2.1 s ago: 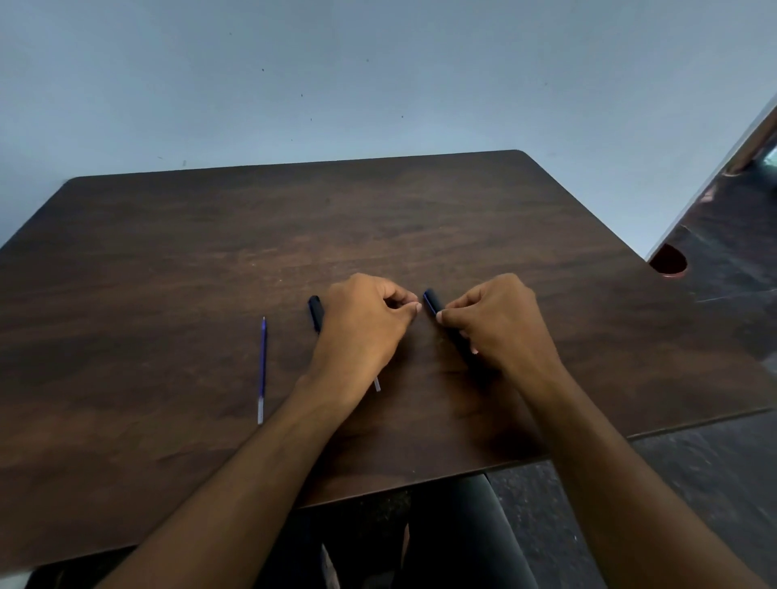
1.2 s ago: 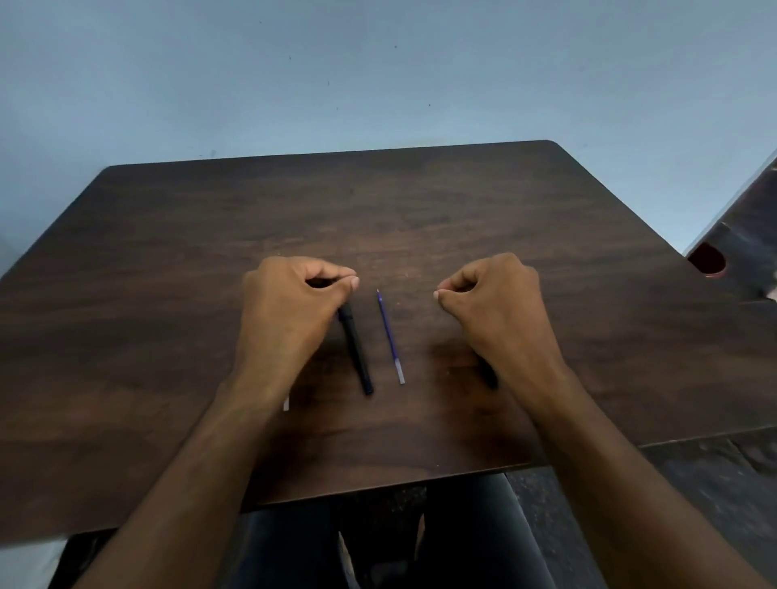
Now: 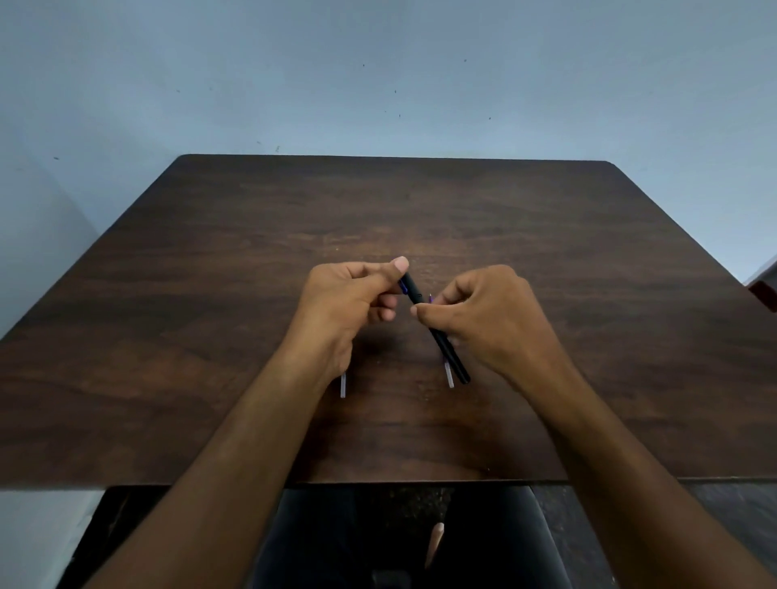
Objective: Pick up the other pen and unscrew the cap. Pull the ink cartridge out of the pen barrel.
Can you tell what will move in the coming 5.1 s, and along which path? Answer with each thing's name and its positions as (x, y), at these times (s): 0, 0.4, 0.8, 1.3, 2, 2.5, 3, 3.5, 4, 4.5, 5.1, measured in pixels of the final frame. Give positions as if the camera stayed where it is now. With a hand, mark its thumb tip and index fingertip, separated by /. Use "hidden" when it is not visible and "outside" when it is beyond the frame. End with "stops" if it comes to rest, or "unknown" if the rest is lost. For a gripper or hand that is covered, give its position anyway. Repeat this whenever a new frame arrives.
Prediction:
black pen barrel: (444, 344) (466, 336) (450, 317) (488, 344) (508, 352) (507, 353) (503, 356) (473, 350) (473, 348) stops
black pen cap with blue clip: (410, 288) (414, 276) (412, 273) (401, 282) (405, 311) (400, 320) (395, 317) (398, 320) (401, 322) stops
black pen grip with blue tip: hidden hidden hidden (442, 297) (459, 295) (455, 301) (450, 303) (424, 289) (425, 285) (419, 282) (420, 279)
left hand: (401, 264)/(402, 279) (413, 272)/(418, 278) (409, 267)/(415, 270) (396, 268)/(383, 263) (417, 293)/(402, 287) (406, 299)/(394, 294) (398, 286)/(392, 285) (426, 288)/(438, 287) (440, 276)/(425, 294) (433, 271)/(424, 287) (437, 275)/(430, 280)
right hand: (414, 305)/(435, 320) (432, 280)/(419, 309) (429, 274)/(417, 299) (460, 312)/(445, 330) (467, 317)/(468, 323) (464, 324)/(471, 331) (460, 325)/(465, 328) (444, 318)/(438, 325) (446, 325)/(442, 334) (444, 323)/(440, 325) (442, 322)/(439, 325)

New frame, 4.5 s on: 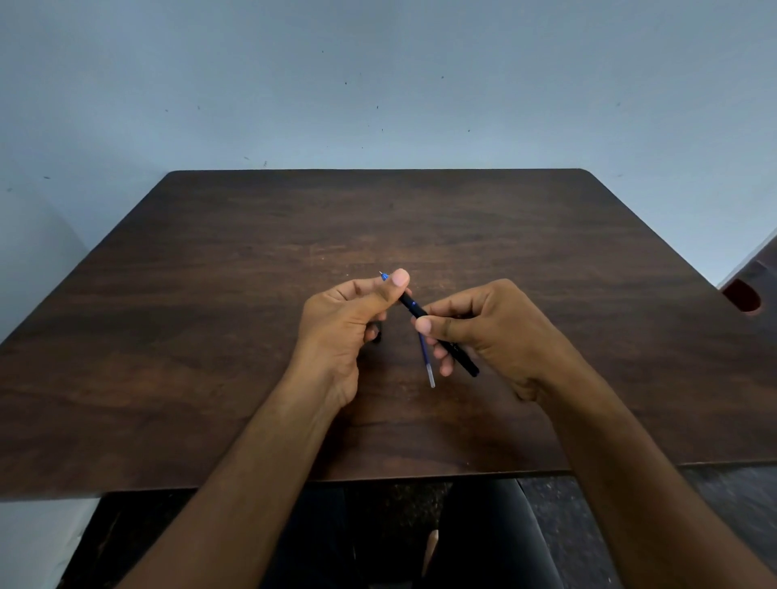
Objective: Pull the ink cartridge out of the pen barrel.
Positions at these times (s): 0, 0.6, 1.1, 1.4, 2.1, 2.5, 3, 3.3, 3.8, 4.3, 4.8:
black pen barrel: (447, 341) (446, 342) (453, 344) (447, 341) (448, 342) (452, 338) (456, 339) (458, 340) (466, 344) stops
black pen grip with blue tip: (397, 287) (398, 284) (404, 284) (401, 283) (402, 284) (408, 281) (405, 283) (397, 275) (368, 264) (382, 349) (385, 352)
left hand: (409, 275)/(402, 291) (412, 279)/(408, 284) (400, 286)/(416, 273) (411, 277)/(405, 282) (414, 282)/(404, 286) (413, 284)/(414, 279) (418, 277)/(410, 285) (407, 266)/(399, 278) (376, 261)/(369, 270) (401, 346)/(379, 342) (411, 352)/(373, 345)
right hand: (422, 325)/(420, 327) (420, 324)/(418, 327) (426, 322)/(424, 327) (421, 325)/(419, 325) (423, 326)/(423, 320) (427, 321)/(427, 314) (429, 323)/(422, 293) (428, 325)/(424, 306) (436, 329)/(429, 311) stops

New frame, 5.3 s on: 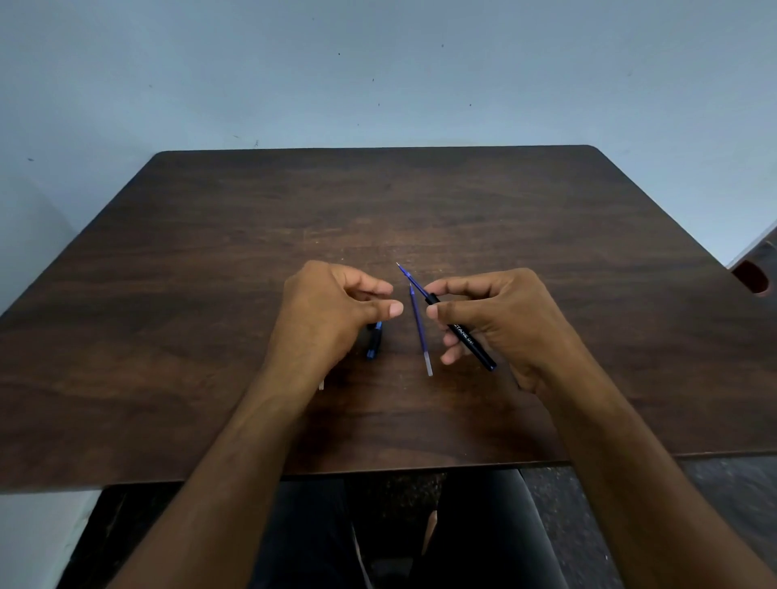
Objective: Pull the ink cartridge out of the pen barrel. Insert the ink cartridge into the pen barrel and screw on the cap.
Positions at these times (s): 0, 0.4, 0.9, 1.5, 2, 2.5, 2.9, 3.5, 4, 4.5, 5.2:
black pen barrel: (461, 332) (450, 327) (448, 326) (425, 332) (426, 332) (428, 333) (438, 333) (437, 314) (423, 311) (382, 298) (379, 301)
blue ink cartridge: (422, 290) (414, 286) (386, 265) (298, 333) (308, 341) (315, 343) (313, 343) (315, 380) stops
left hand: (403, 306)/(391, 291) (412, 283)/(409, 279) (369, 246)/(370, 253) (311, 299)/(303, 303) (324, 305)/(310, 306) (341, 300)/(315, 307) (335, 306)/(318, 310) (390, 264)/(394, 285) (430, 296)/(427, 279) (394, 296)/(400, 283) (393, 300)/(397, 285)
right hand: (431, 313)/(426, 296) (420, 310)/(416, 288) (420, 313)/(419, 300) (395, 315)/(395, 305) (394, 315)/(398, 305) (398, 315)/(400, 304) (406, 314)/(409, 305) (421, 281)/(412, 284) (425, 280)/(429, 285) (408, 308)/(435, 331) (412, 326)/(437, 315)

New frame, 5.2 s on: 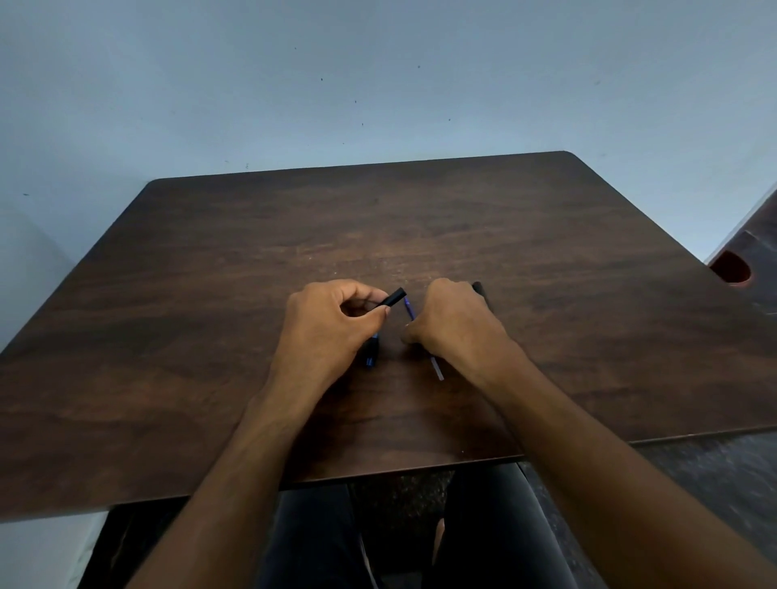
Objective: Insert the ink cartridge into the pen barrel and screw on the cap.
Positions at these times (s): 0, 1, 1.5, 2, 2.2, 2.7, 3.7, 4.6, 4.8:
black pen barrel: (373, 311) (372, 316) (371, 313) (364, 308) (360, 307) (356, 308) (328, 310) (332, 311) (336, 312)
black pen grip with blue tip: (371, 351) (371, 351) (371, 351) (371, 351) (371, 351) (371, 351) (387, 346) (425, 286) (419, 289)
blue ink cartridge: (422, 336) (451, 262) (450, 262) (415, 283) (410, 289) (395, 292) (369, 296) (377, 299) (380, 302)
left hand: (386, 309)/(388, 294) (385, 315)/(389, 303) (383, 312)/(383, 293) (371, 308)/(382, 291) (367, 307)/(378, 291) (364, 308)/(376, 290) (336, 310)/(349, 292) (340, 312)/(349, 292) (344, 312)/(355, 294)
right hand: (406, 333)/(429, 321) (452, 258)/(452, 269) (450, 262)/(445, 271) (408, 292)/(406, 297) (409, 285)/(409, 288) (412, 275)/(415, 291) (377, 331)/(404, 350) (430, 286)/(418, 285) (425, 289)/(416, 289)

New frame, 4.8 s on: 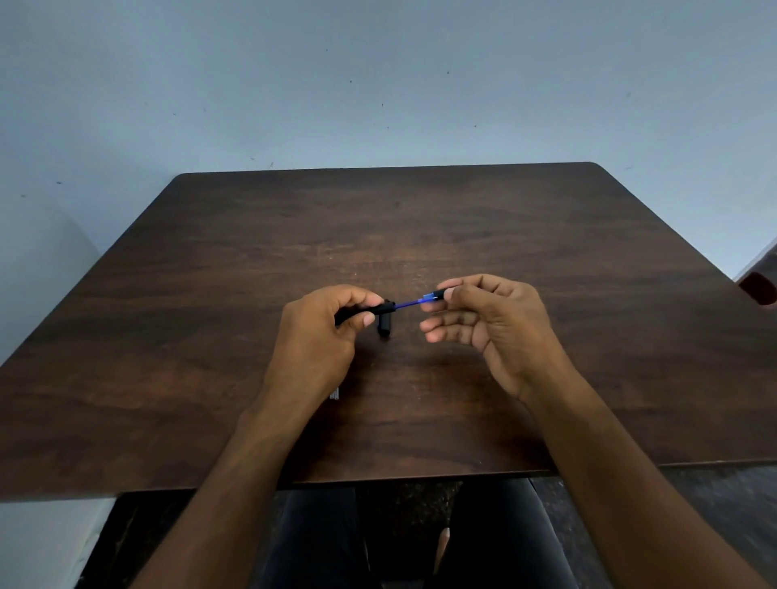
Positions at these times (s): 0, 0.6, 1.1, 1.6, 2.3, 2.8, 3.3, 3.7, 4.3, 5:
black pen grip with blue tip: (442, 294) (449, 290) (442, 291) (426, 296) (416, 302) (410, 304) stops
right hand: (448, 295)/(438, 294) (453, 292)/(443, 291) (446, 295)/(438, 289) (428, 301)/(421, 293) (417, 297)/(414, 309) (421, 286)/(424, 295) (423, 283)/(433, 321) (420, 296)/(430, 316) (420, 288)/(430, 318) (421, 291)/(429, 328)

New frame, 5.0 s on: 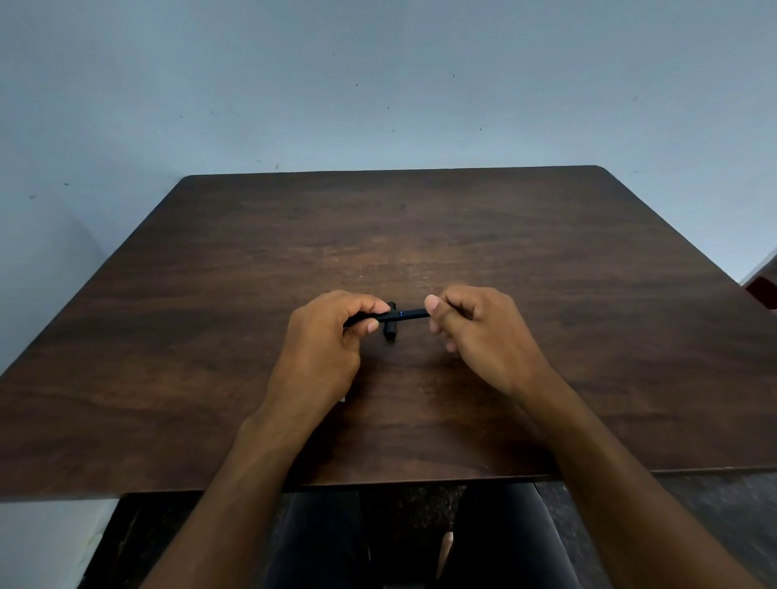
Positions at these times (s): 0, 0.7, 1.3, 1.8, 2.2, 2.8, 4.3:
black pen barrel: (363, 318) (367, 316) (366, 317) (351, 313) (332, 308) (333, 310) (355, 307)
black pen cap with blue clip: (390, 323) (390, 323) (390, 323) (390, 323) (391, 325) (408, 295) (401, 293)
black pen grip with blue tip: (419, 313) (416, 311) (413, 314) (394, 305) (372, 297) (371, 301) hidden
left hand: (369, 321)/(384, 303) (362, 317)/(385, 301) (355, 321)/(379, 304) (338, 316)/(361, 299) (319, 311)/(337, 291) (321, 316)/(338, 295) (338, 319)/(364, 297)
right hand: (428, 295)/(436, 333) (424, 293)/(433, 329) (419, 305)/(426, 329) (405, 291)/(418, 318) (375, 306)/(394, 309) (414, 287)/(419, 288) (419, 287)/(423, 288)

